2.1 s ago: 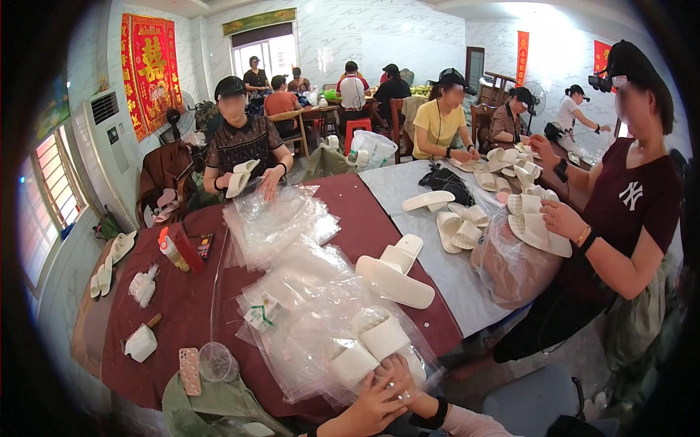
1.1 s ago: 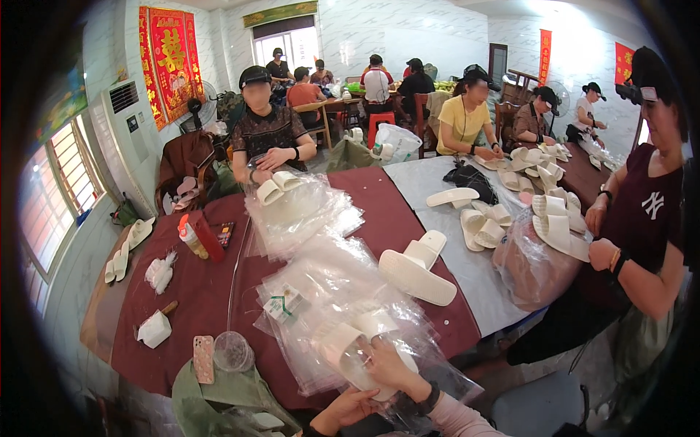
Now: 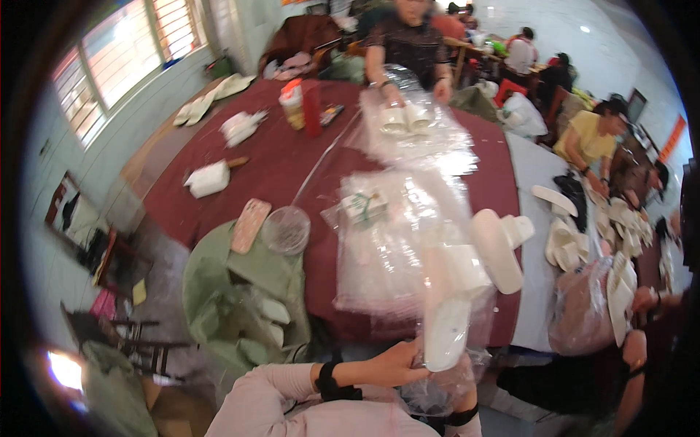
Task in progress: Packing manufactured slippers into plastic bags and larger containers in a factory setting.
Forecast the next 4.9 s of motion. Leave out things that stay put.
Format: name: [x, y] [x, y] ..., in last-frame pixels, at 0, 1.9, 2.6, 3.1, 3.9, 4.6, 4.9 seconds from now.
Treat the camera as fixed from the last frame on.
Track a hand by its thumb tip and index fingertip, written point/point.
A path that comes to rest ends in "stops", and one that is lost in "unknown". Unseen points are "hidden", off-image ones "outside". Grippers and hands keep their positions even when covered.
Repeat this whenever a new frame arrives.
pair of white slippers: [452, 300] [266, 313] [260, 304] hidden hidden hidden hidden
clear plastic bag: [448, 315] [264, 311] [260, 306] hidden hidden hidden hidden
pair of white slippers: [500, 247] [500, 247] [500, 247] [500, 247] [503, 242] [506, 289] [514, 280]
green woven sack: [243, 306] [243, 306] [257, 280] [250, 287] [270, 292] stops
left hand: [432, 370]/[439, 342] [249, 333]/[246, 322] [206, 302]/[200, 295] [187, 301]/[184, 302] [326, 300]/[314, 273] [400, 316]/[412, 298] [397, 317]/[410, 298]
right hand: [440, 361]/[435, 341] [281, 324]/[280, 317] [277, 322]/[276, 318] [261, 325]/[251, 306] [491, 257]/[514, 248] [511, 307]/[510, 298] [514, 295]/[517, 285]

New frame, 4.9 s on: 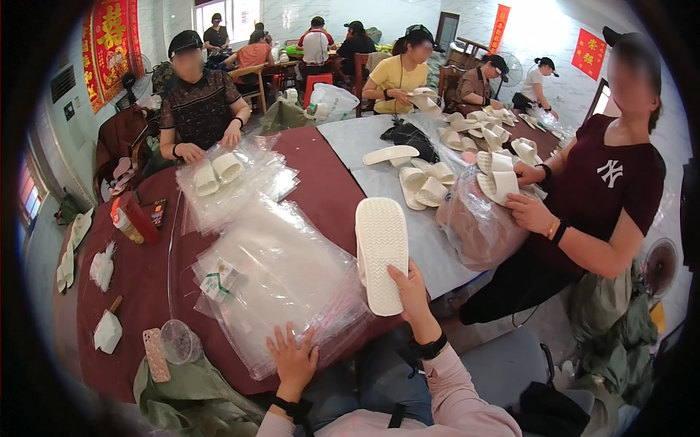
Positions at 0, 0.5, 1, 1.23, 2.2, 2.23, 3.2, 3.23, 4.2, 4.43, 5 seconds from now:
pair of white slippers: [382, 256] [385, 243] [392, 262] [415, 256] [402, 253] [404, 253] [396, 253] [395, 252] [380, 324] [367, 329] [367, 340]
right hand: [391, 268]/[388, 256] [390, 271]/[394, 253] [428, 268]/[407, 259] [440, 266]/[418, 254] [429, 269]/[419, 265] [430, 270]/[421, 265] [377, 254]/[383, 232] [377, 253]/[384, 232] [399, 334]/[396, 318] [384, 340]/[382, 327] [385, 340]/[383, 329]

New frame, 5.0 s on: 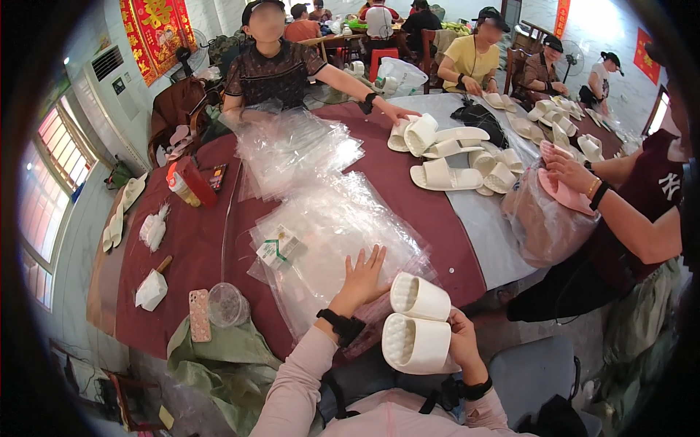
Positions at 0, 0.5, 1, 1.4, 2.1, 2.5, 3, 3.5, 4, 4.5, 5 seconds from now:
pair of white slippers: [420, 322] [412, 329] [417, 327] [416, 318] [410, 308] [415, 286] [399, 275] [383, 243] [366, 255] [332, 282] [336, 284]
clear plastic bag: hidden hidden [352, 255] [352, 255] [348, 265] [352, 256] [363, 255] [371, 240] [367, 261] [347, 284] [354, 290]
left hand: [392, 283]/[379, 245] [373, 269]/[371, 257] [400, 267]/[398, 255] [356, 314]/[351, 286] [363, 298]/[367, 273] [357, 294]/[354, 265] [382, 298]/[393, 272] [418, 333]/[440, 314] [360, 296]/[309, 276] [366, 313]/[366, 299] [372, 308]/[369, 302]
right hand: [437, 325]/[437, 314] [424, 329]/[424, 322] [424, 328]/[425, 319] [423, 322]/[425, 315] [417, 309]/[420, 300] [418, 293]/[422, 280] [388, 292]/[392, 281] [385, 246]/[393, 239] [379, 269]/[385, 258] [361, 292]/[357, 266] [444, 339]/[425, 334]

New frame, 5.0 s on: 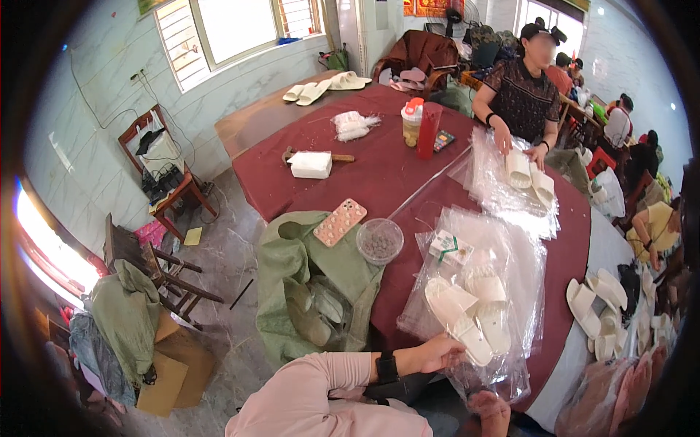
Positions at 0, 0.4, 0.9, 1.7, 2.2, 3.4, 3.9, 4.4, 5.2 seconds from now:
pair of white slippers: [471, 309] [472, 347] [484, 337] [309, 290] hidden hidden hidden hidden hidden
clear plastic bag: [479, 326] [478, 359] [482, 340] [313, 293] hidden hidden hidden hidden hidden
green woven sack: [315, 290] [315, 290] [315, 290] [295, 291] [297, 294] hidden hidden hidden [307, 284]
left hand: [464, 347]/[465, 340] [465, 402]/[467, 399] [333, 291]/[308, 269] [219, 279]/[218, 280] [246, 275]/[240, 267] [460, 242]/[471, 221] [468, 269]/[473, 244] [444, 314]/[450, 293] [442, 328]/[450, 305]
right hand: [483, 412]/[478, 397] [497, 375]/[481, 364] [480, 386]/[485, 374] [339, 327]/[345, 304] [414, 323]/[424, 305] [439, 336]/[462, 324] [435, 329]/[456, 315] [434, 326]/[452, 315] [537, 358]/[556, 350]

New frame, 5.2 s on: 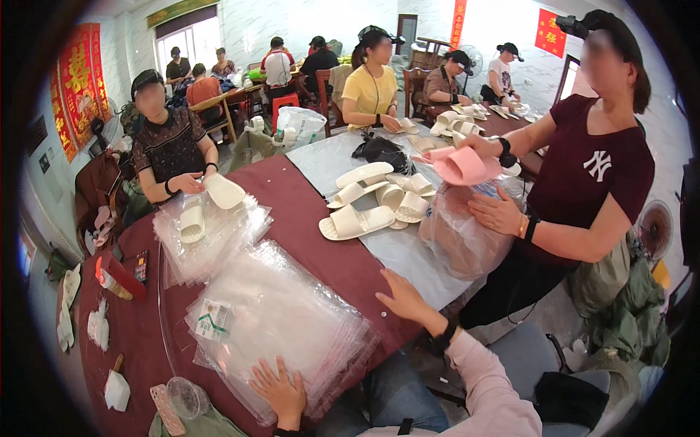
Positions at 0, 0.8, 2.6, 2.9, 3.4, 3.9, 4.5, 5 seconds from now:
pair of white slippers: [357, 211] [349, 218] [380, 286] [382, 291] [333, 312] [337, 307] [324, 309] [349, 397]
left hand: [297, 375]/[276, 359] [299, 376]/[278, 359] [326, 382]/[317, 364] [324, 379]/[307, 362] [309, 381]/[305, 359] [306, 381]/[304, 361] [301, 381]/[301, 362] [290, 367]/[286, 351]
right hand: [378, 295]/[383, 270] [341, 230]/[354, 223] [372, 296]/[377, 268] [386, 282]/[383, 274] [343, 307]/[343, 292] [346, 309]/[351, 292] [321, 308]/[323, 299] [359, 393]/[337, 382]

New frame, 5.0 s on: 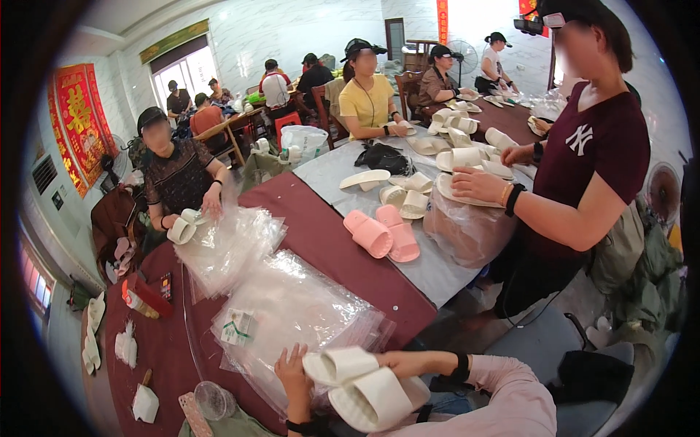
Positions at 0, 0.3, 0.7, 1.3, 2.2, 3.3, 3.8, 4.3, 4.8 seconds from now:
pair of white slippers: [363, 386] [355, 379] [341, 343] [358, 323] [355, 313] [387, 284] [284, 415] outside hidden
clear plastic bag: [301, 328] [304, 328] [313, 326] [351, 312] [362, 316] [388, 281] [313, 402] outside hidden
green woven sack: [224, 424] [224, 424] [224, 424] [224, 424] [224, 424] [224, 424] outside outside outside
left hand: [309, 365]/[304, 350] [294, 360]/[289, 344] [319, 362]/[319, 342] [344, 370]/[329, 351] [347, 375]/[342, 355] [277, 417]/[266, 414] outside outside outside
right hand: [373, 382]/[352, 372] [363, 370]/[349, 362] [336, 355]/[335, 345] [355, 330]/[360, 324] [352, 358]/[344, 337] [432, 311]/[436, 296] [352, 405]/[338, 397] outside outside

